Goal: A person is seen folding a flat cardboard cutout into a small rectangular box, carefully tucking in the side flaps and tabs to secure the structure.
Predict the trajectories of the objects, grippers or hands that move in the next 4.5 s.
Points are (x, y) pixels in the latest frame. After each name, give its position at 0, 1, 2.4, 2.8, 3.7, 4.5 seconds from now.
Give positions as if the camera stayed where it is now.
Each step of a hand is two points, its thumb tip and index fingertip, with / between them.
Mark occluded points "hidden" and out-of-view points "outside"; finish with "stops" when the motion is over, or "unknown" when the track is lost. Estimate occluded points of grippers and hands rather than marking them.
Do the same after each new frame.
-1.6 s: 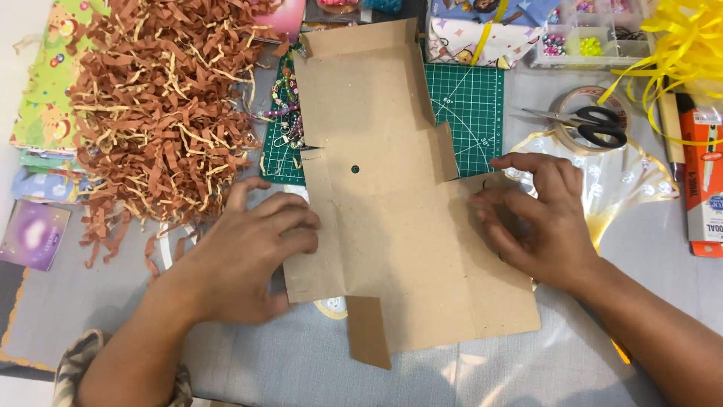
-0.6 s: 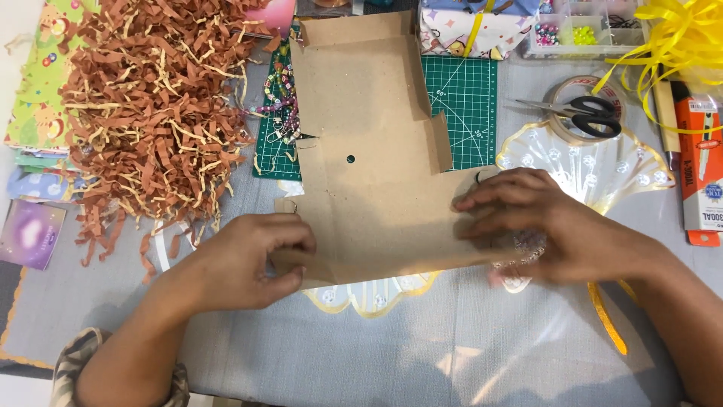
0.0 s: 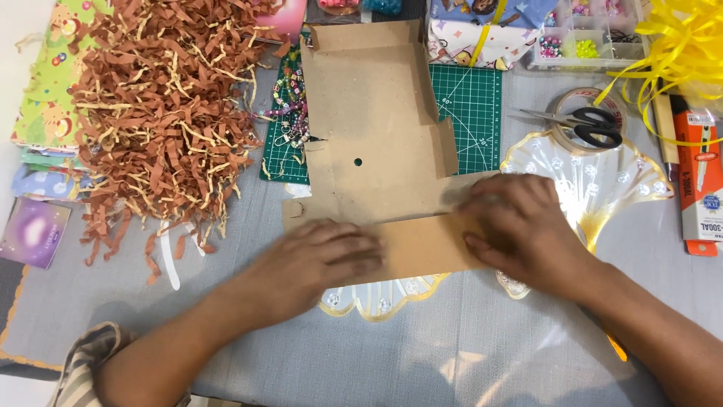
brown cardboard box cutout: (387, 190) (387, 186) (417, 180) (407, 185) (390, 164) (386, 169)
left hand: (320, 275)/(380, 259) (354, 301)/(339, 266) (335, 274)/(351, 207) (324, 211)/(327, 194) (346, 223)/(356, 220) (368, 233)/(373, 207)
right hand: (467, 239)/(460, 217) (468, 262)/(451, 234) (467, 293)/(444, 288) (489, 300)/(457, 299) (466, 253)/(473, 249) (440, 276)/(452, 254)

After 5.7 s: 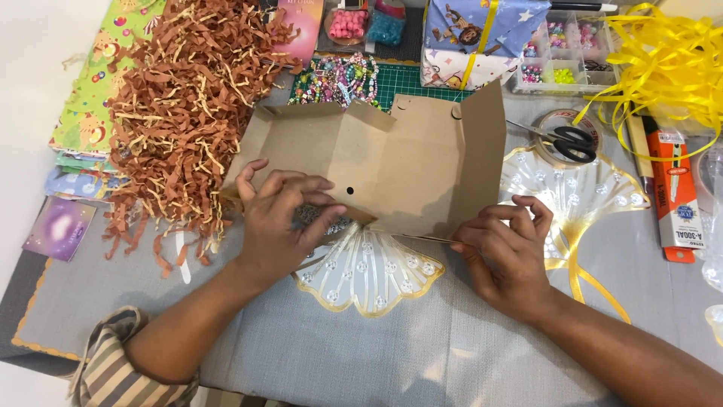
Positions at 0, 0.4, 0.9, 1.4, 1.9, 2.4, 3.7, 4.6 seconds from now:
brown cardboard box cutout: (382, 172) (383, 172) (380, 173) (368, 176) (372, 179) (389, 178) (369, 177) (372, 173)
left hand: (343, 205)/(330, 199) (383, 230)/(382, 226) (401, 232)/(407, 227) (394, 249)/(398, 255) (415, 254)/(412, 249) (435, 244)/(432, 242) (424, 222)/(429, 223) (436, 248)/(442, 239)
right hand: (455, 236)/(453, 242) (447, 236)/(445, 233) (455, 229)/(456, 229) (446, 253)/(434, 245) (449, 247)/(447, 246) (452, 246)/(452, 247) (452, 243)/(456, 253) (454, 245)/(460, 262)

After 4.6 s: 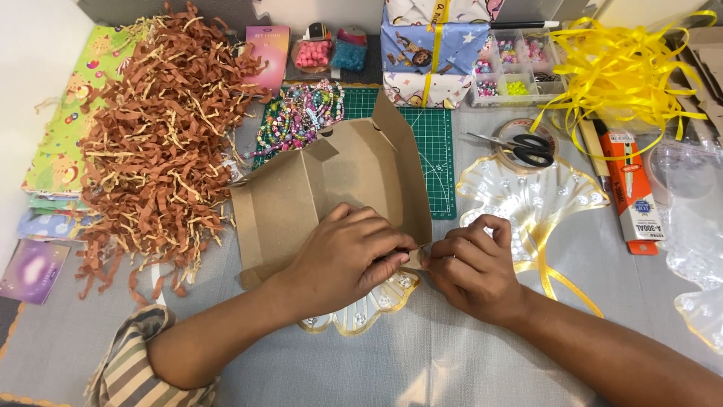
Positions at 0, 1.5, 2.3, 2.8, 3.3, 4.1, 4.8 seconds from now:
brown cardboard box cutout: (339, 190) (345, 195) (342, 196) (343, 195) (352, 190) stops
left hand: (405, 258)/(411, 249) (398, 269)/(418, 264) (399, 259)/(415, 255) (409, 276)/(412, 256) (377, 277)/(383, 238) (351, 246)/(346, 243) (358, 241)/(362, 237)
right hand: (424, 254)/(431, 270) (431, 289)/(433, 300) (426, 263)/(434, 276) (419, 263)/(436, 255) (431, 243)/(445, 241) (433, 236)/(432, 231) (383, 257)/(380, 259)

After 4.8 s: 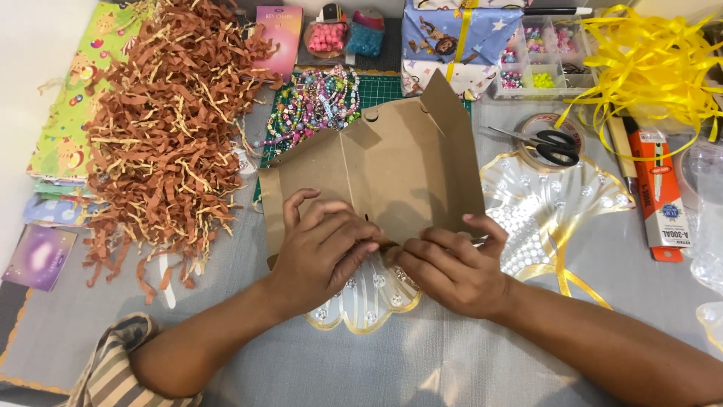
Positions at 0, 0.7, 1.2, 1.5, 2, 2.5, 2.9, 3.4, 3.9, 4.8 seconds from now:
brown cardboard box cutout: (373, 183) (386, 191) (388, 192) (386, 192) (383, 190) (386, 190) (380, 190) stops
left hand: (375, 240)/(379, 236) (394, 265)/(395, 259) (391, 263)/(399, 259) (388, 258)/(395, 256) (391, 258)/(389, 257) (398, 265)/(396, 261) (397, 270)/(395, 261) (397, 268)/(402, 258) (386, 261)/(390, 253) (383, 263)/(400, 254)
right hand: (401, 258)/(398, 259) (407, 268)/(407, 280) (409, 277)/(408, 280) (413, 278)/(405, 279) (410, 272)/(410, 276) (418, 269)/(419, 291) (402, 271)/(422, 285) (416, 267)/(412, 271) (407, 265)/(411, 261) (405, 266)/(416, 265)

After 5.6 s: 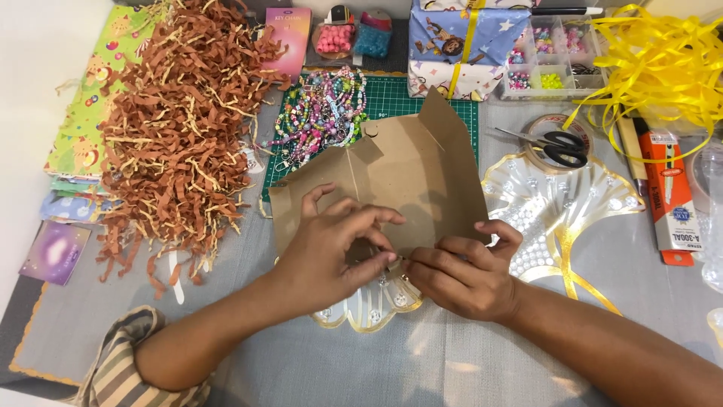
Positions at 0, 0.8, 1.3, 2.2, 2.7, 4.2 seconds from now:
left hand: (395, 259)/(401, 226) (398, 261)/(408, 221) (395, 259)/(402, 222) (388, 257)/(399, 227) (379, 257)/(393, 222) (401, 264)/(387, 260)
right hand: (414, 266)/(413, 269) (411, 270)/(419, 264) (402, 278)/(406, 264) (413, 261)/(412, 256) (392, 271)/(393, 270) (398, 247)/(407, 248)

